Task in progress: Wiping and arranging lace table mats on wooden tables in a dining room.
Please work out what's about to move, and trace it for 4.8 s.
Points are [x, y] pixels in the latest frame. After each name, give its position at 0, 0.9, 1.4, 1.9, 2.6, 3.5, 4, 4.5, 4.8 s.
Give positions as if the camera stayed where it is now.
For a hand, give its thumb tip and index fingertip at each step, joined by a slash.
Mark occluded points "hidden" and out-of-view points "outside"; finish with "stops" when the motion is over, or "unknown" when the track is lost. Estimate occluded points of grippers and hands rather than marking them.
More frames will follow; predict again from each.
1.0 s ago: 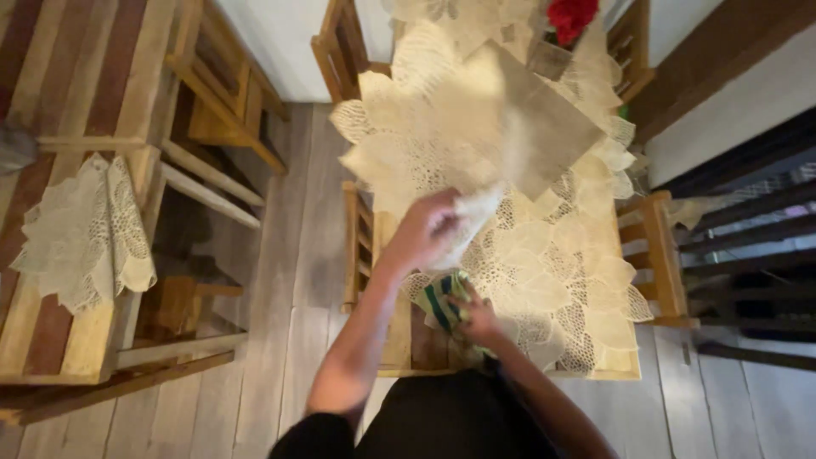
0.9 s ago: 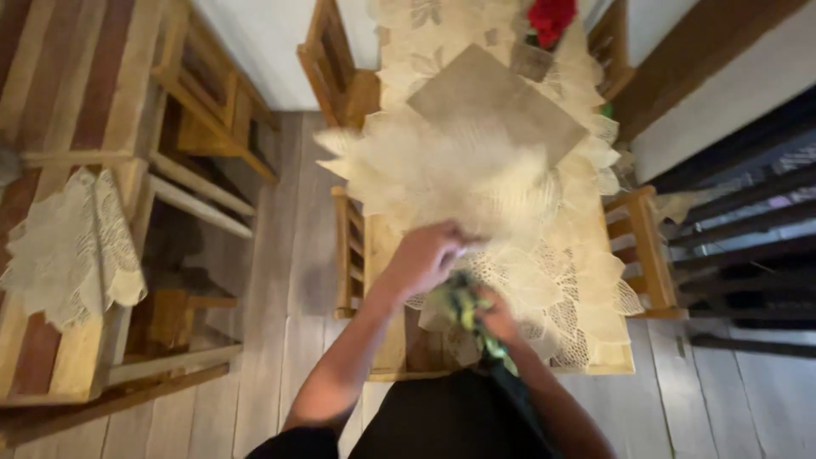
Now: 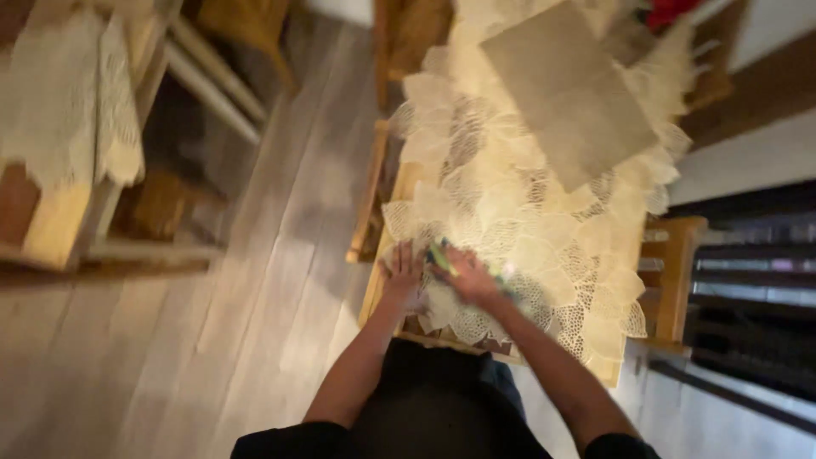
cream flower-shaped lace table mat: [468, 259] [458, 257] [450, 256] [457, 246] [484, 276] [434, 245] [458, 260] [468, 270] [460, 263]
green and blue striped cloth: [459, 266] [520, 222] [499, 289] [524, 347] [601, 333] [545, 272] [489, 282] [418, 231] [507, 217]
left hand: [423, 298]/[418, 246] [422, 315]/[418, 246] [409, 286]/[413, 246] [418, 316]/[420, 263] [466, 325]/[470, 311] [395, 295]/[387, 275] [402, 286]/[408, 282] [406, 286]/[403, 285] [403, 282]/[393, 281]
right hand: [443, 273]/[438, 251] [502, 228]/[492, 224] [496, 308]/[489, 280] [490, 349]/[478, 335] [604, 330]/[598, 303] [544, 272]/[551, 254] [471, 277]/[468, 262] [390, 251]/[378, 241] [470, 222]/[465, 202]

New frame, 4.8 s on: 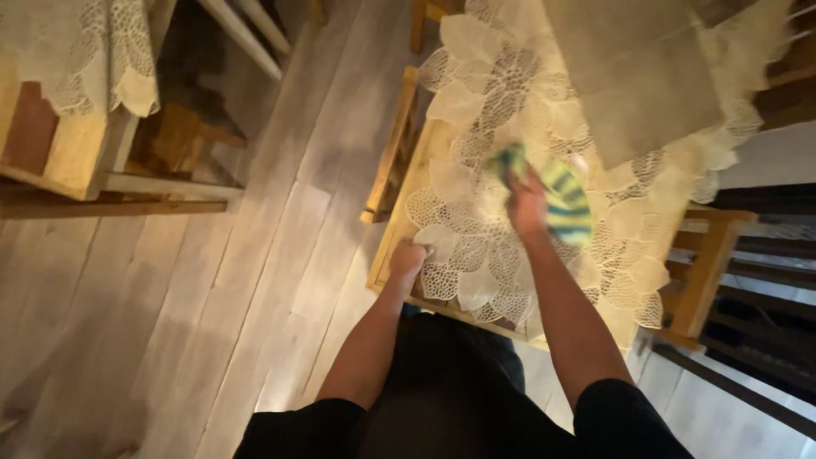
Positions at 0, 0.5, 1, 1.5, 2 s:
cream flower-shaped lace table mat: [491, 235] [488, 217] [443, 156] [541, 200] [582, 293]
green and blue striped cloth: [551, 193] [488, 268] [526, 337] [557, 350] [562, 390]
left hand: [429, 248]/[419, 245] [420, 223]/[418, 231] [373, 158]/[382, 145] [487, 240]/[485, 240] [524, 359]/[531, 325]
right hand: [509, 194]/[507, 172] [448, 276]/[444, 250] [527, 337]/[520, 315] [572, 351]/[566, 331] [589, 356]/[570, 343]

